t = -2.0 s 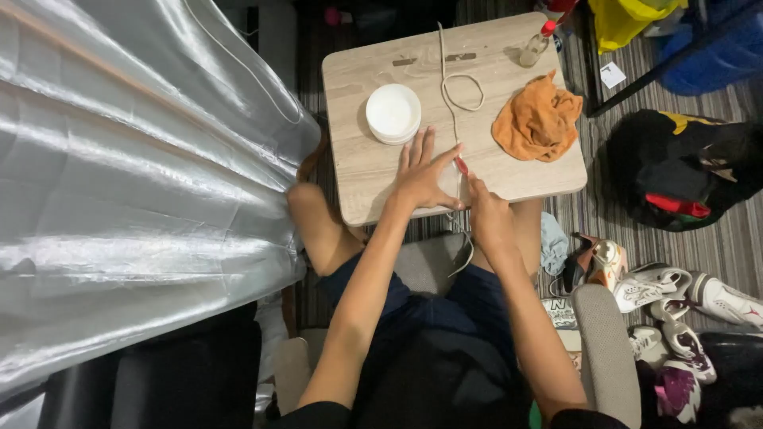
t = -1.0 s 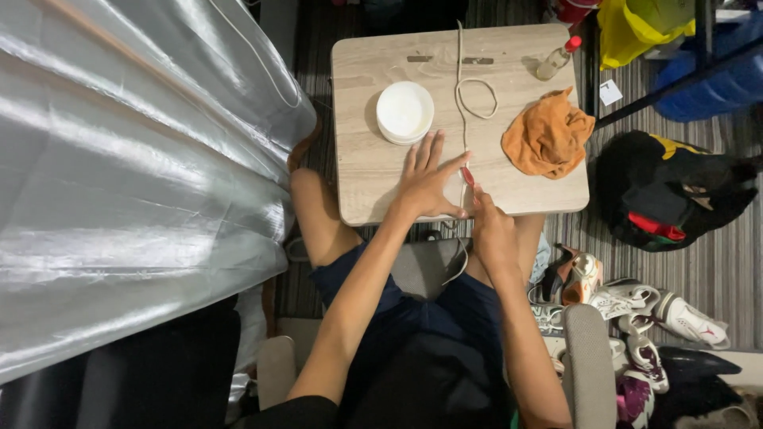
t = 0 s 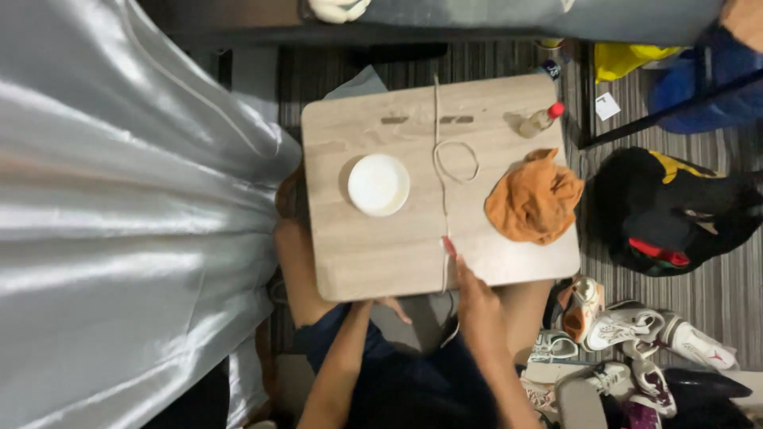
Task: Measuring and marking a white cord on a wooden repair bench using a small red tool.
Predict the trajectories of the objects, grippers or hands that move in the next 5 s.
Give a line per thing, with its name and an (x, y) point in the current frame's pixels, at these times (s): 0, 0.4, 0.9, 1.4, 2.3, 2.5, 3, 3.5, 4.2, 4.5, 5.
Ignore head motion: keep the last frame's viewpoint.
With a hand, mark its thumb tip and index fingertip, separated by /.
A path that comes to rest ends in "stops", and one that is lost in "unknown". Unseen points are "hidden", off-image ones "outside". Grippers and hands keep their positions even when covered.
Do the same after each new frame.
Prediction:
small red brush tool: (451, 249) (442, 266) (460, 221) (455, 210) (449, 223) (445, 235) (443, 239) (446, 240) (449, 243) (446, 259) (448, 250)
white cord: (445, 200) (445, 200) (445, 200) (462, 230) (460, 246) (452, 259) (442, 269) (434, 423) (466, 331) (464, 335) (475, 353)
left hand: (432, 305)/(408, 281) (428, 320)/(406, 284) (438, 301)/(426, 271) (448, 223)/(447, 230) (436, 235)/(431, 248) (431, 248)/(431, 258) (432, 252)/(433, 260) (429, 275)/(431, 262) (439, 268)/(449, 223) stops
right hand: (468, 291)/(462, 256) (457, 310)/(453, 275) (468, 255)/(469, 232) (462, 236)/(461, 218) (454, 249)/(455, 233) (451, 259)/(450, 242) (450, 266)/(449, 250) (454, 267)/(452, 250) (459, 265)/(456, 253) (457, 281)/(452, 267) (455, 277)/(455, 260)

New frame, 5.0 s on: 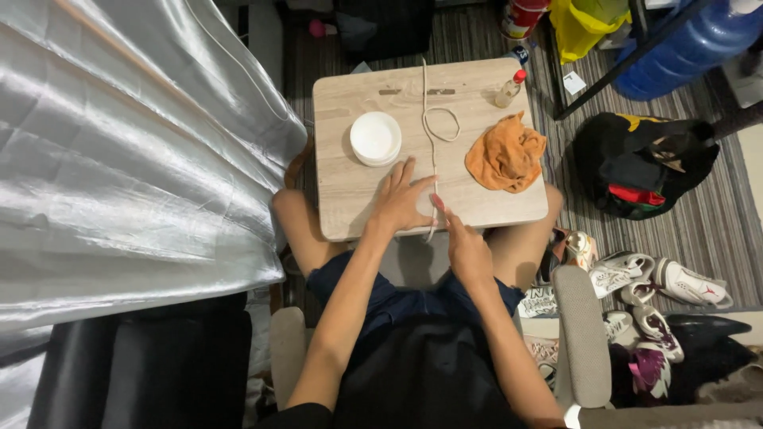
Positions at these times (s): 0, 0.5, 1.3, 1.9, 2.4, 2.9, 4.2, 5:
left hand: (436, 225)/(436, 179) (435, 226)/(435, 179) (435, 225)/(435, 179) (433, 256)/(430, 268) (354, 259)/(359, 278) (417, 330)/(416, 337) (412, 276)/(413, 276) (428, 217)/(431, 185)

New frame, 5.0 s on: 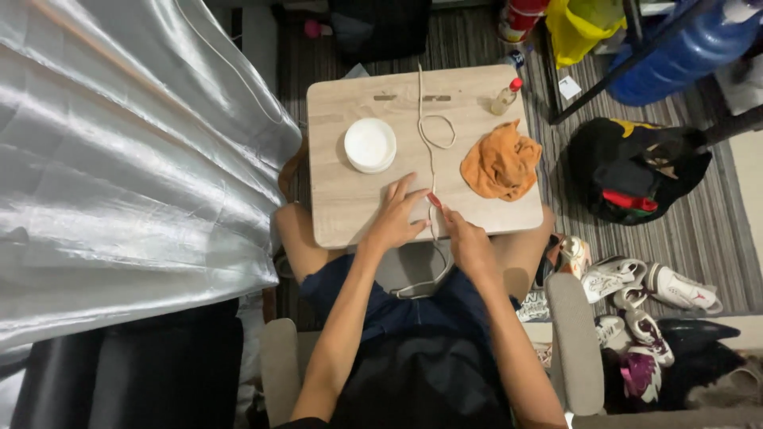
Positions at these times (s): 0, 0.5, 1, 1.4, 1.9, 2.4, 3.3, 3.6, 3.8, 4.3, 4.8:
right hand: (446, 221)/(442, 212) (449, 224)/(443, 211) (450, 223)/(445, 211) (449, 225)/(443, 211) (448, 224)/(445, 213) (447, 237)/(443, 224) (447, 223)/(443, 212) (445, 234)/(442, 219) (444, 230)/(442, 217) (444, 236)/(441, 221) (445, 227)/(442, 214)

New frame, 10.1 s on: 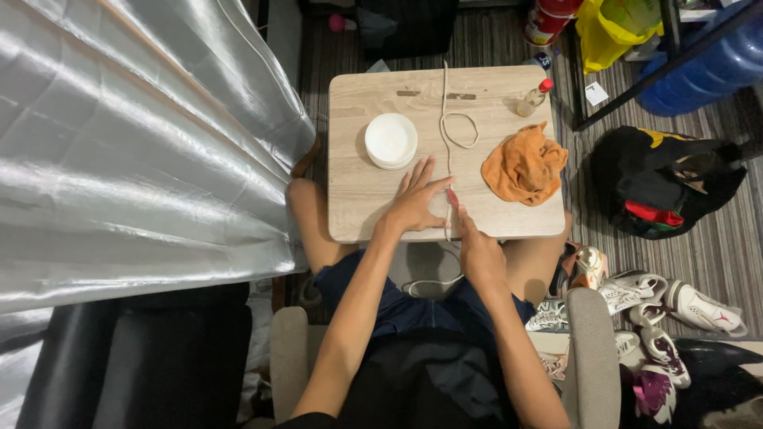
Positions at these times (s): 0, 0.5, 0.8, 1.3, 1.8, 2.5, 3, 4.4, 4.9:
small red brush tool: (454, 199) (455, 206) (455, 201) (454, 199) (453, 215) (454, 219) (453, 204) (454, 215) (453, 206)
right hand: (466, 234)/(462, 212) (465, 239)/(462, 220) (466, 233)/(464, 213) (467, 231)/(463, 210) (463, 248)/(460, 228) (472, 249)/(464, 230) (464, 232)/(461, 215) (465, 244)/(461, 225) (465, 234)/(461, 217)

